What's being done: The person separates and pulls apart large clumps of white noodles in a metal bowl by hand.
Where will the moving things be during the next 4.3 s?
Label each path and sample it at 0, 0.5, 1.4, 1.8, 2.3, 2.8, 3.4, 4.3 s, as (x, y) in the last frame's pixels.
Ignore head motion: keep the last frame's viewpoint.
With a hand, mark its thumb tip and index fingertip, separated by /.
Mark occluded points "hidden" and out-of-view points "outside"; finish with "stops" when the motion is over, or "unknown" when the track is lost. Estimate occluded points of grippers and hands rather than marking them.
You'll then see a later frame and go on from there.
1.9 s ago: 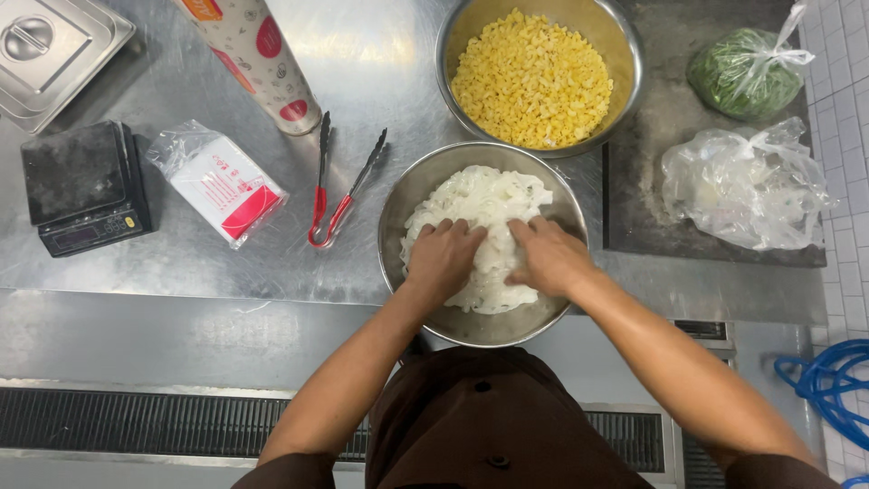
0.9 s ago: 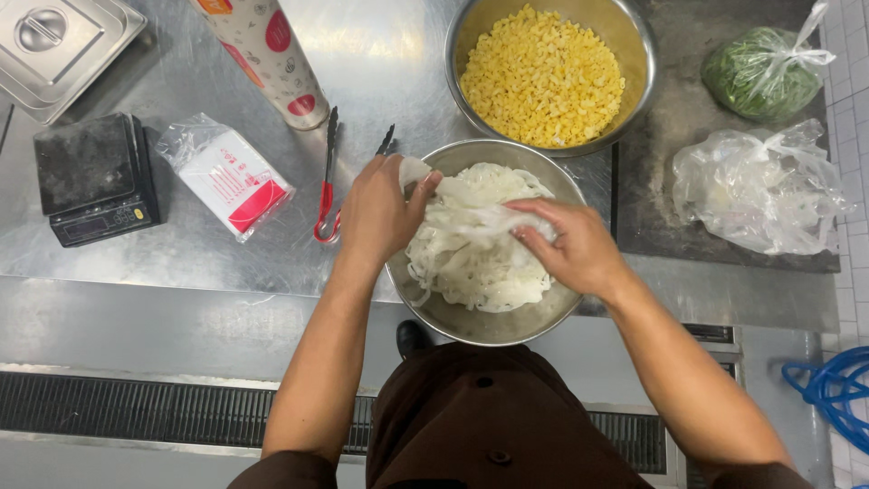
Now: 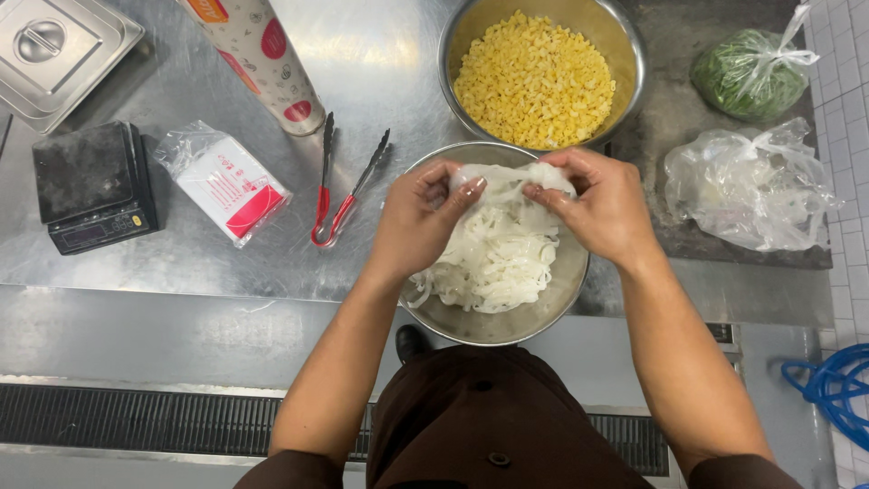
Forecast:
left hand: (480, 185)/(477, 185) (444, 199)/(430, 185) (481, 216)/(474, 198) (409, 190)/(399, 173) (408, 209)/(411, 196) (499, 212)/(509, 193) (399, 178)/(399, 151) (480, 229)/(468, 220)
right hand: (537, 190)/(539, 162) (492, 270)/(499, 257) (536, 211)/(532, 201) (599, 157)/(593, 155) (631, 147)/(622, 149) (553, 202)/(544, 194) (594, 207)/(585, 204) (501, 236)/(505, 203)

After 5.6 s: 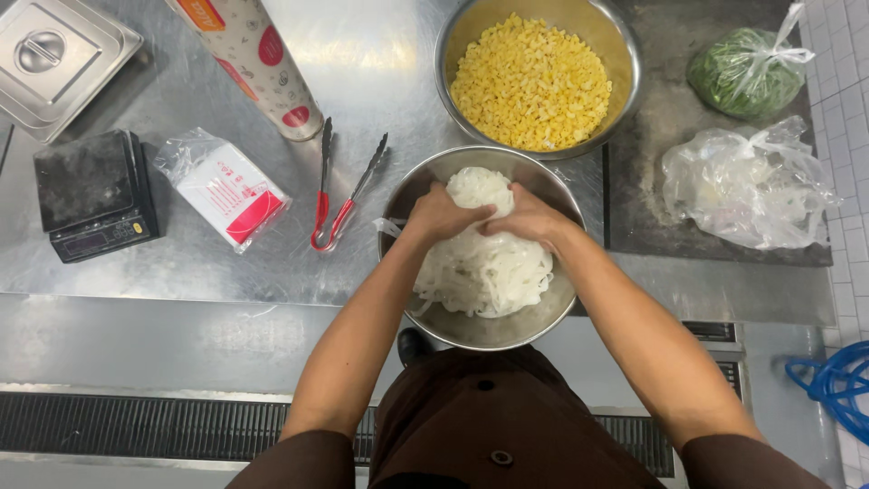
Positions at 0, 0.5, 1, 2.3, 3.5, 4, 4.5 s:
white noodles: (483, 242) (495, 222) (504, 208) (491, 247) (490, 227) (504, 214) (488, 236)
left hand: (494, 211)/(443, 191) (494, 214)/(494, 185) (445, 217)/(457, 185) (387, 214)/(377, 204) (462, 199)/(458, 177) (448, 233)/(458, 204) (447, 209)/(458, 172)
right hand: (484, 227)/(496, 192) (521, 231)/(510, 186) (565, 210)/(575, 177) (413, 258)/(413, 243) (526, 235)/(520, 189) (538, 191)/(526, 142) (523, 201)/(506, 149)

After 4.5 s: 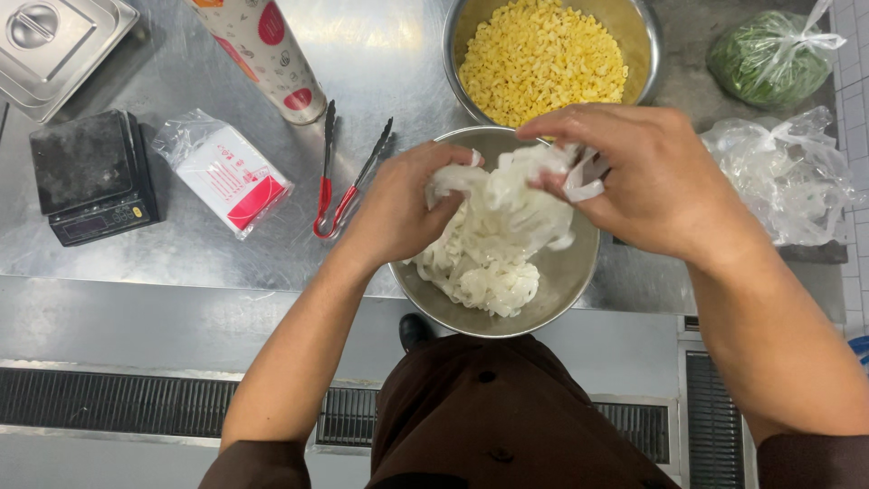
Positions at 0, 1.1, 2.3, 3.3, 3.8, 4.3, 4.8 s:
left hand: (456, 199)/(468, 161) (468, 251)/(461, 191) (489, 224)/(483, 224) (494, 231)/(482, 220) (417, 200)/(411, 197) (480, 242)/(446, 200) (507, 211)/(501, 187)
right hand: (536, 193)/(519, 138) (530, 206)/(531, 190) (518, 237)/(519, 231) (529, 235)/(529, 230) (609, 203)/(596, 203) (539, 245)/(543, 213) (520, 233)/(508, 185)

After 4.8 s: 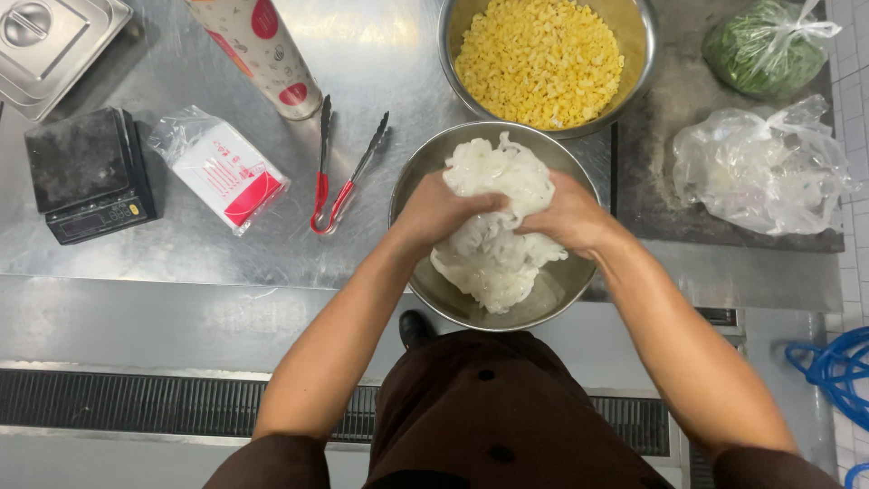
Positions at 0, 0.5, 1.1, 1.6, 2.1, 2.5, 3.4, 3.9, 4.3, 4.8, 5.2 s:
white noodles: (498, 217) (499, 209) (487, 228) (478, 237) (524, 209) (539, 174) (507, 228) (496, 226) (510, 226) (502, 224) (498, 242)
metal mixing bowl for noodles: (496, 225) (496, 225) (496, 238) (497, 240) (489, 244) stops
left hand: (501, 207)/(495, 183) (476, 241)/(463, 193) (412, 197)/(411, 171) (420, 186)/(411, 166) (502, 232)/(497, 181) (452, 202)/(455, 162) (476, 251)/(480, 232) (478, 178)/(466, 122) (499, 207)/(508, 198) (447, 171)/(462, 179) (498, 216)/(496, 191)
right hand: (515, 230)/(502, 181) (534, 204)/(515, 142) (502, 290)/(482, 255) (511, 279)/(496, 253) (549, 229)/(522, 183) (578, 188)/(549, 133) (535, 230)/(546, 193) (516, 201)/(517, 181) (514, 187)/(521, 185) (560, 163)/(574, 176) (495, 236)/(500, 213)

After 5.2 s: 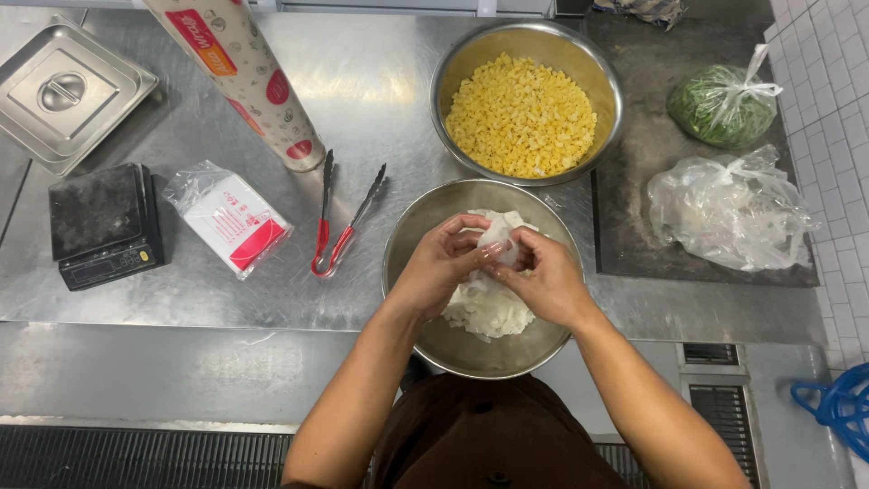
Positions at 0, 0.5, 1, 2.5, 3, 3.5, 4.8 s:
white noodles: (492, 274) (494, 258) (504, 261) (491, 268) stops
left hand: (491, 250)/(488, 227) (407, 215)/(407, 213) (463, 284)/(463, 277) (472, 247)/(465, 225) (481, 249)/(486, 242) (426, 223)/(438, 222) (475, 217)/(483, 209)
right hand: (488, 269)/(493, 248) (589, 203)/(577, 196) (565, 199)/(550, 182) (493, 294)/(482, 261) (506, 255)/(511, 224) (538, 247)/(537, 232) (568, 244)/(574, 230)

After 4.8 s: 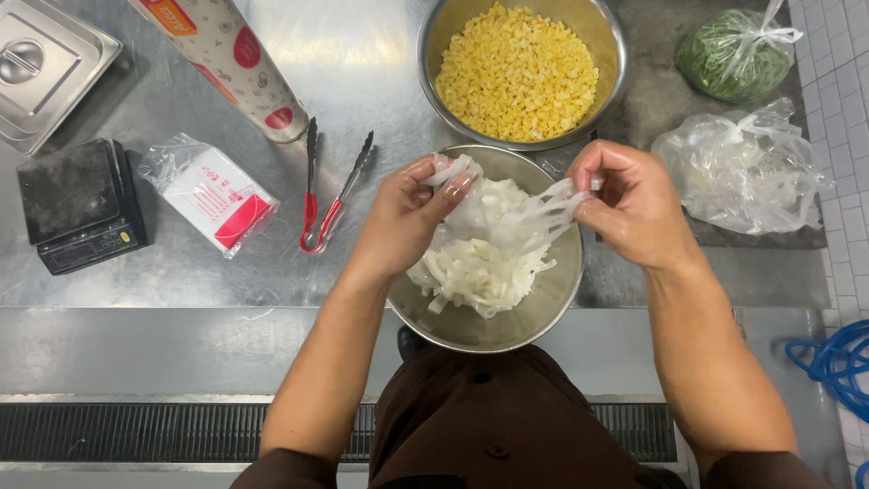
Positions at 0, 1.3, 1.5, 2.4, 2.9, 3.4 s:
white noodles: (489, 238) (476, 255) (460, 261) (295, 256) (236, 113) (295, 38)
metal mixing bowl for noodles: (479, 249) (479, 249) (460, 262) (292, 244) (228, 93) (289, 15)
rectangular steel pan lid: (19, 62) (19, 62) (19, 62) (19, 62) (19, 62) outside
left hand: (464, 184)/(474, 174) (442, 251)/(414, 254) (387, 283)/(353, 263) (147, 307)/(163, 275) (120, 207)/(143, 214) (99, 185)/(94, 184)
right hand: (564, 210)/(571, 194) (488, 224)/(477, 211) (534, 211)/(537, 188) (421, 256)/(430, 236) (308, 152)/(310, 143) (326, 75)/(323, 46)

